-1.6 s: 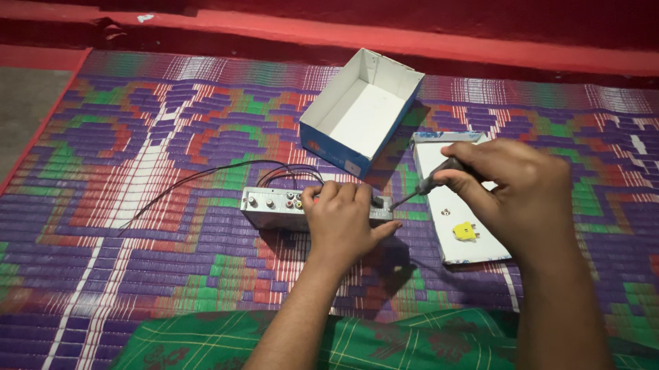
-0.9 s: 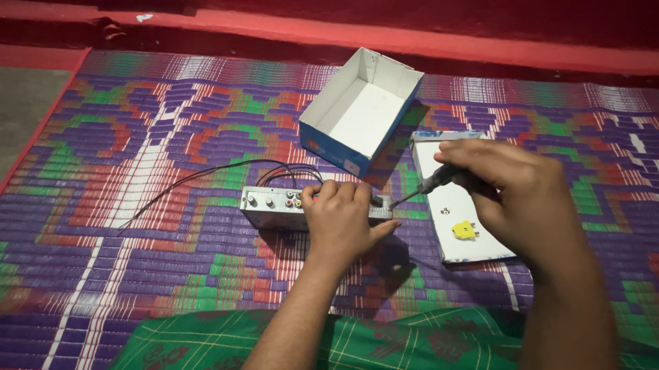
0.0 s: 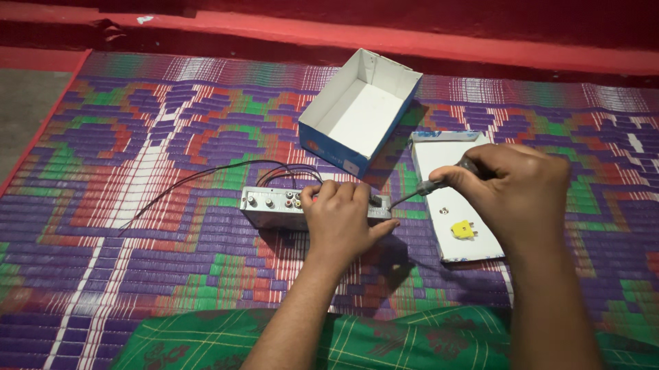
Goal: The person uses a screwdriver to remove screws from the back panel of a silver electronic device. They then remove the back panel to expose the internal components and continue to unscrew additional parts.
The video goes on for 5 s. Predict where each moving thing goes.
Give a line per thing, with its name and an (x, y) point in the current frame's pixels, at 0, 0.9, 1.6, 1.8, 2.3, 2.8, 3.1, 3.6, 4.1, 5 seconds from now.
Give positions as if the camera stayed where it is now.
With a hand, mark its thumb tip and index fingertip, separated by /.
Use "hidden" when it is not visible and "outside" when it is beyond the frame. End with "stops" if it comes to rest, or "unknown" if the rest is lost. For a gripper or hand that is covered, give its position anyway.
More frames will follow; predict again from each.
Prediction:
right hand: (436, 171)/(460, 162) (457, 176)/(446, 150) (443, 172)/(469, 157) (439, 171)/(462, 147) (455, 179)/(450, 150) (439, 173)/(454, 156) (453, 164)/(476, 153) (458, 172)/(469, 146) (470, 157)/(472, 138) (453, 155)/(460, 139)

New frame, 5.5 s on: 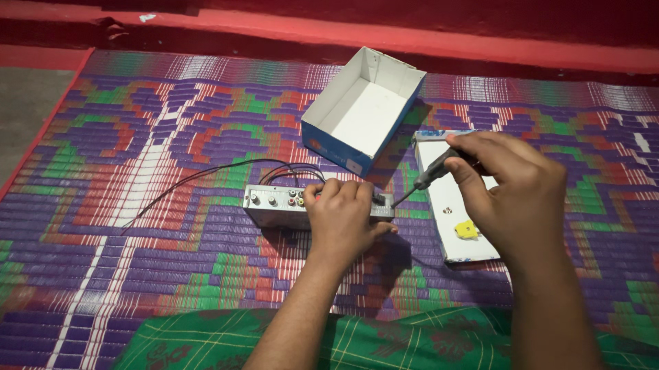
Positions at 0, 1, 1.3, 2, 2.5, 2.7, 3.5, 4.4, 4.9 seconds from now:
silver electronic device with cord: (318, 207) (316, 206) (317, 207) (317, 207) (316, 213) (317, 213) (318, 217) stops
black-handled screwdriver: (428, 177) (435, 181) (434, 184) (432, 210) (439, 232) (440, 236) (437, 235) (435, 237) (432, 238)
left hand: (394, 230)/(365, 196) (392, 230)/(365, 197) (393, 231)/(365, 197) (382, 224)/(370, 190) (367, 223)/(369, 207) (372, 229)/(368, 208) (361, 213)/(367, 200) (362, 219)/(364, 208) (360, 220)/(365, 208)
right hand: (445, 157)/(452, 134) (438, 160)/(466, 157) (436, 169)/(457, 163) (434, 226)/(422, 201) (438, 246)/(427, 219) (436, 247)/(426, 220) (438, 245)/(425, 224) (437, 249)/(422, 230) (443, 256)/(423, 233)

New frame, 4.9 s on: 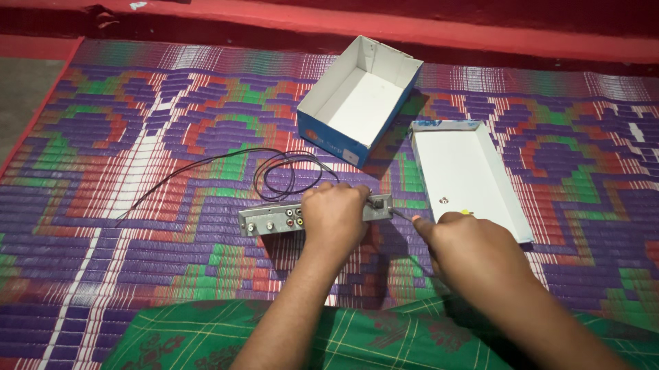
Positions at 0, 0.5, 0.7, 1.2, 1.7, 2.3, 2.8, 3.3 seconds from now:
black-handled screwdriver: (428, 230) (423, 233) (423, 233) (429, 237) (441, 221) (431, 225) (429, 224) (417, 227)
right hand: (439, 248)/(419, 225) (430, 246)/(420, 236) (422, 243)/(417, 236) (424, 229)/(420, 232) (439, 238)/(432, 214) (448, 241)/(422, 220) (453, 238)/(422, 219) (416, 240)/(421, 235)

